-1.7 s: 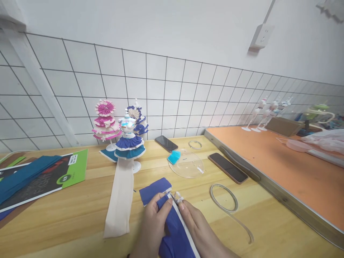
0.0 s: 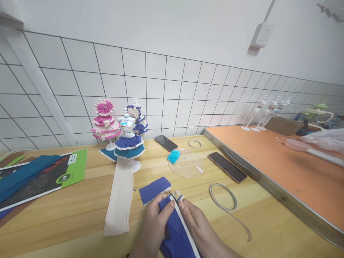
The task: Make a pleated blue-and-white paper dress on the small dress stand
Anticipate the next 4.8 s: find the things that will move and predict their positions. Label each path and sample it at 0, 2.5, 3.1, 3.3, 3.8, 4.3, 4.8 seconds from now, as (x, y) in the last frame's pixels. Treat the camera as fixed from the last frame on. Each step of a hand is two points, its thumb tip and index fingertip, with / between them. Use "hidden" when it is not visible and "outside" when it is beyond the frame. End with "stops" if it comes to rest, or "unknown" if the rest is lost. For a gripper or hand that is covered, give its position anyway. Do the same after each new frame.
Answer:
short blue paper piece: (155, 189) (155, 189) (155, 189) (154, 193) (152, 184) (140, 211) (137, 229)
yellow thread snips: (176, 199) (193, 213) (202, 227) stops
right hand: (179, 200)/(174, 214) (208, 214)/(204, 212) (170, 183)/(170, 177) (163, 178)/(164, 175) (154, 172)/(159, 161) (152, 178)/(154, 163) (147, 181)/(151, 170)

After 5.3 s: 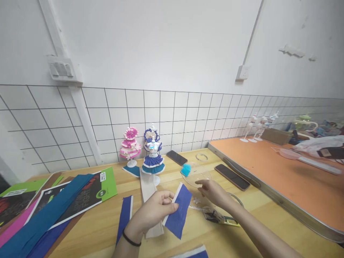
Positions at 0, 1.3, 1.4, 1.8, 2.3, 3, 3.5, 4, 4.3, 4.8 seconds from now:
short blue paper piece: (179, 211) (182, 181) (180, 178) (174, 186) (178, 183) stops
bunch of white and blue paper scraps: (207, 211) (207, 211) (207, 211) (207, 211) (207, 211) (207, 211) (209, 213) (189, 206) (185, 204) (189, 217)
left hand: (183, 206)/(178, 207) (131, 202)/(128, 202) (130, 202)/(127, 203) (131, 192)/(128, 185) (161, 200)/(164, 193) (159, 201)/(162, 195) (187, 218)/(188, 199) (189, 208)/(197, 204) (186, 207)/(189, 198) (198, 213)/(195, 225)
right hand: (196, 189)/(194, 189) (190, 183)/(189, 181) (186, 181)/(185, 180) (185, 189)/(185, 190) (181, 182)/(182, 180) (199, 193)/(201, 195) (214, 210)/(212, 214) (201, 202)/(196, 200) (207, 218)/(201, 222) (196, 205)/(196, 203)

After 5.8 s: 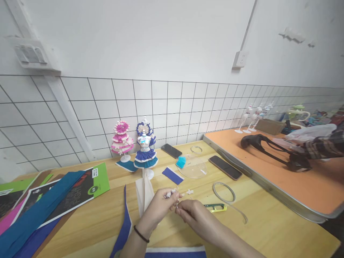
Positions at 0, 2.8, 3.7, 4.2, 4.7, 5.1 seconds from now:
bunch of white and blue paper scraps: (172, 195) (170, 203) (172, 205) (182, 204) (167, 199) (166, 199)
left hand: (181, 190)/(180, 202) (174, 200)/(170, 210) (177, 200)/(177, 204) (189, 198)/(189, 196) (169, 197)/(171, 193) (169, 189)/(170, 190)

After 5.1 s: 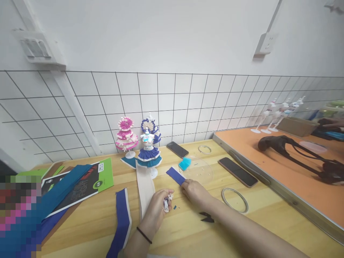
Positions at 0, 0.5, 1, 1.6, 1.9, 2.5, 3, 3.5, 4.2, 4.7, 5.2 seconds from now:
bunch of white and blue paper scraps: (168, 203) (169, 202) (168, 203) (168, 203) (168, 203) (169, 200) (169, 198) (170, 196) (166, 194) (168, 204) (172, 198)
left hand: (172, 192)/(173, 193) (172, 193)/(173, 192) (172, 194)/(173, 191) (172, 193)/(173, 192) (172, 194)/(173, 191) (174, 196)/(174, 192) (177, 193)/(175, 190) (176, 195)/(173, 193) (174, 191)/(172, 188) (172, 197)/(168, 187) (176, 197)/(174, 190)
right hand: (182, 193)/(183, 189) (188, 188)/(187, 193) (187, 188)/(185, 191) (185, 194)/(184, 197) (189, 178)/(188, 185) (173, 207)/(170, 204) (174, 193)/(174, 198) (180, 192)/(177, 198) (184, 187)/(180, 184) (170, 200)/(165, 201) (179, 189)/(175, 192)

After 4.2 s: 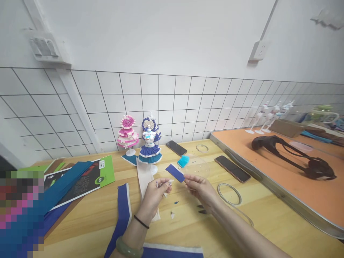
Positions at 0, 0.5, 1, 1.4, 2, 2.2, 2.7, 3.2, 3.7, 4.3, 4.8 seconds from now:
bunch of white and blue paper scraps: (167, 186) (169, 196) (172, 190) (169, 192) (166, 190) (172, 181) (163, 181) (162, 182) (171, 187) (170, 187) (168, 186)
left hand: (174, 184)/(172, 181) (172, 190)/(168, 181) (176, 189)/(174, 183) (172, 184)/(165, 179) (167, 176)/(174, 176) (172, 177)/(175, 176) (164, 180)/(167, 181) (166, 181)/(165, 179) (179, 188)/(180, 187) (174, 188)/(171, 185) (172, 187)/(169, 184)
right hand: (183, 181)/(179, 179) (170, 192)/(165, 193) (178, 182)/(174, 185) (176, 189)/(171, 195) (169, 193)/(167, 198) (176, 184)/(174, 180) (178, 198)/(174, 187) (179, 203)/(171, 191) (178, 185)/(174, 169) (205, 149)/(205, 147) (197, 150)/(197, 147)

